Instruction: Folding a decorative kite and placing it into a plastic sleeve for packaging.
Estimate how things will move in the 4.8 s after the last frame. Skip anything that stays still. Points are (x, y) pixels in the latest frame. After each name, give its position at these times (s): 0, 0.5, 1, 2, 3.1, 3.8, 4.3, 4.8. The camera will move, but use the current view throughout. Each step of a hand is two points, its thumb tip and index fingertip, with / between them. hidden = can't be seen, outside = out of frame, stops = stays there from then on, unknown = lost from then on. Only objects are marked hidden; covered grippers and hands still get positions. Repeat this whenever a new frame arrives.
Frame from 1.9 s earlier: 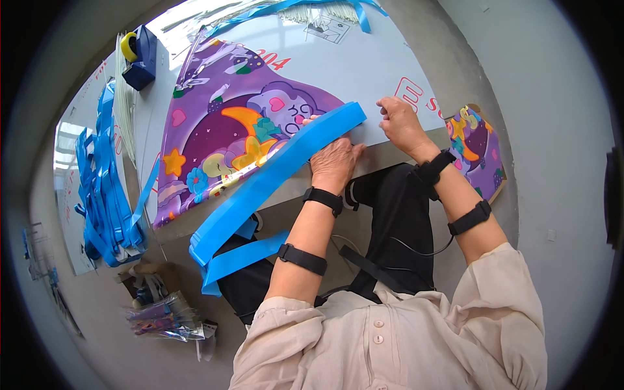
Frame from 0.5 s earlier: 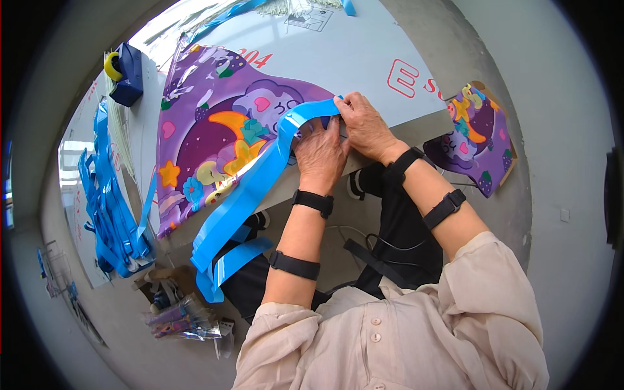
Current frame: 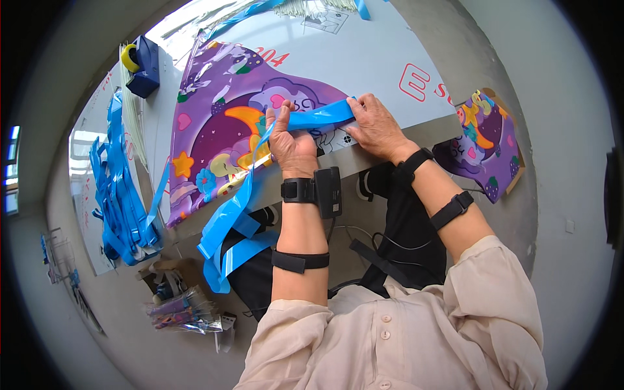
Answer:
blue ribbon tail: (258, 156) (248, 152) (248, 154) (224, 179) (240, 174) (276, 173) (279, 144) (255, 166)
left hand: (281, 105)/(272, 104) (246, 130)/(261, 122) (186, 183)/(188, 185) (201, 190)/(198, 195) (200, 198)/(190, 190) (198, 193)/(189, 189) (198, 193)/(193, 194) (195, 194)/(192, 193)
right hand: (350, 127)/(349, 98) (335, 133)/(341, 101) (327, 135)/(342, 96) (231, 197)/(211, 176) (282, 144)/(281, 154) (321, 117)/(326, 103) (211, 202)/(212, 184) (300, 163)/(295, 153)

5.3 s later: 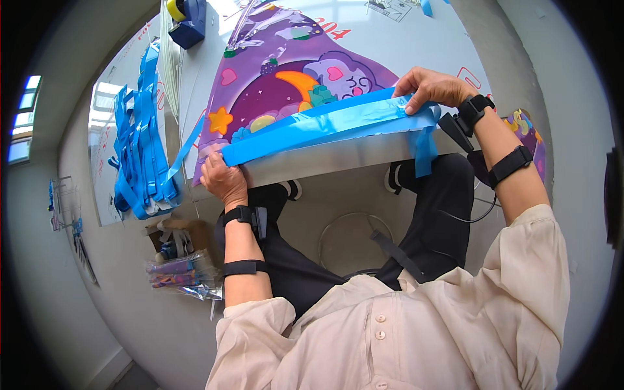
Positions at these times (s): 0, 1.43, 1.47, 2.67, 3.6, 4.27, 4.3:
blue ribbon tail: (317, 125) (324, 114) (323, 114) (328, 114) (333, 118) stops
left hand: (224, 160)/(219, 153) (228, 159)/(221, 156) (229, 159)/(222, 155) (228, 158)/(232, 151) (233, 173)/(230, 150) stops
right hand: (406, 112)/(394, 100) (421, 86)/(421, 80) (422, 87)/(421, 82) (425, 89)/(424, 87) (428, 87)/(432, 87) stops

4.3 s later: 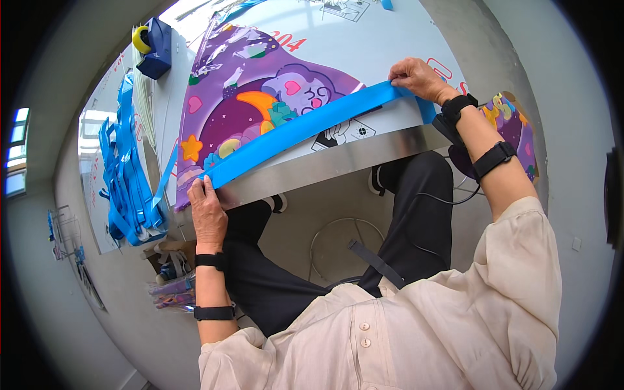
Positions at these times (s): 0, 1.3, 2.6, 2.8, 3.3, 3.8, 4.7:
blue ribbon tail: (297, 130) (280, 139) (266, 147) (282, 137) stops
left hand: (210, 199)/(205, 175) (213, 196)/(205, 175) (315, 120)/(312, 97) (305, 122)/(299, 115) (299, 124)/(301, 119) (306, 130)/(303, 121) (306, 130)/(303, 122)
right hand: (394, 83)/(396, 83) (358, 89)/(357, 96) (354, 109)/(358, 92) (352, 108)/(357, 92) (356, 101)/(360, 92) (344, 139)/(327, 127) (348, 144)/(341, 101)

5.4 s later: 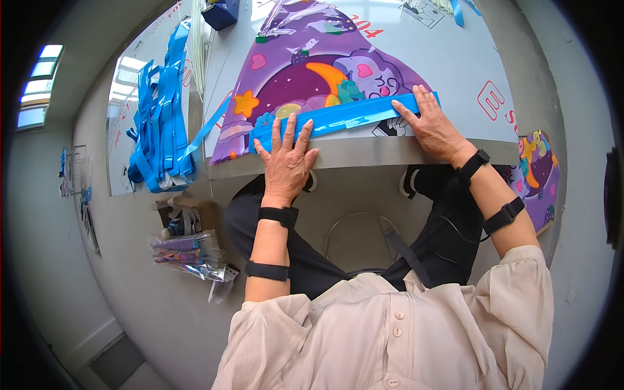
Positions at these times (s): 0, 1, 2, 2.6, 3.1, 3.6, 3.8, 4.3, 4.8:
blue ribbon tail: (343, 117) (341, 115) (341, 114) (332, 111) (338, 101) (344, 91) (344, 93) (352, 91) (349, 92)
left hand: (316, 149)/(311, 122) (267, 146)/(267, 127) (264, 140)/(263, 125) (252, 139)/(258, 128) (253, 119)/(250, 114) (257, 126)/(253, 120) (263, 124)/(259, 111) (354, 137)/(349, 100) unknown
right hand: (421, 120)/(396, 99) (419, 113)/(389, 98) (409, 115)/(390, 101) (409, 104)/(397, 100) (404, 79)/(402, 82) (405, 83)/(406, 82) (406, 82)/(406, 81) (405, 86)/(401, 84) (417, 82)/(415, 70)

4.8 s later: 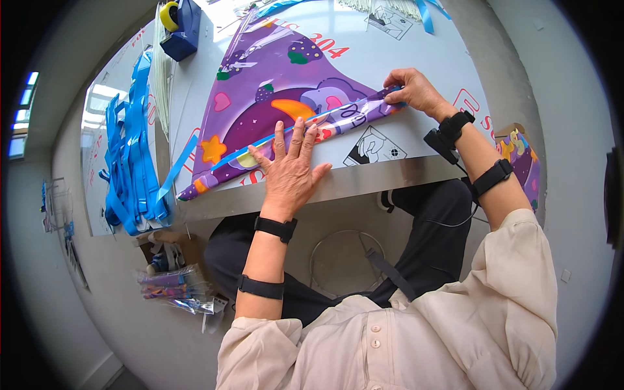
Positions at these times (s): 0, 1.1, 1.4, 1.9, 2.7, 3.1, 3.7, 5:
blue ribbon tail: (317, 118) (278, 133) (276, 134) (282, 135) (280, 133) (277, 132) (281, 133) (291, 127)
thin white kite rod: hidden hidden hidden hidden (154, 101) (146, 111) (268, 142) (292, 137)
right hand: (387, 100)/(384, 87) (331, 169)/(320, 132) (328, 171)/(321, 133) (327, 174)/(326, 134) (330, 168)/(323, 132) (330, 166)/(322, 130) (330, 165)/(321, 132) (339, 150)/(344, 118)

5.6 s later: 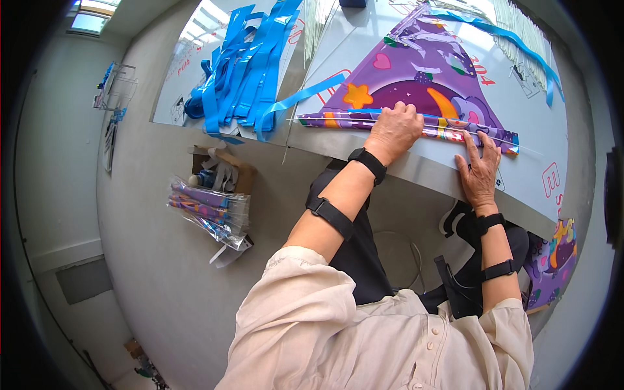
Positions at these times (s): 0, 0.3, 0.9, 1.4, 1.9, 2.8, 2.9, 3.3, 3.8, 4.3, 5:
blue ribbon tail: (427, 117) (428, 116) (425, 116) (423, 117) (422, 120) (421, 122) (420, 122) (439, 120) (448, 120) stops
thin white kite rod: (429, 127) (422, 126) (434, 129) (428, 128) (425, 131) (425, 132) (425, 132) (433, 129) (444, 129) stops
small piece of clear tape: hidden hidden hidden hidden hidden (344, 7) (351, 11) (433, 119) (428, 126) stops
left hand: (410, 126)/(409, 124) (402, 124)/(406, 121) (409, 146)/(402, 123) (405, 152)/(400, 122) outside outside (348, 3)/(347, 3) (431, 114)/(427, 114) (428, 125)/(425, 126) (430, 125)/(428, 126) (424, 120)/(423, 119)
right hand: (459, 156)/(468, 131) (457, 156)/(463, 131) (447, 154)/(455, 131) unknown

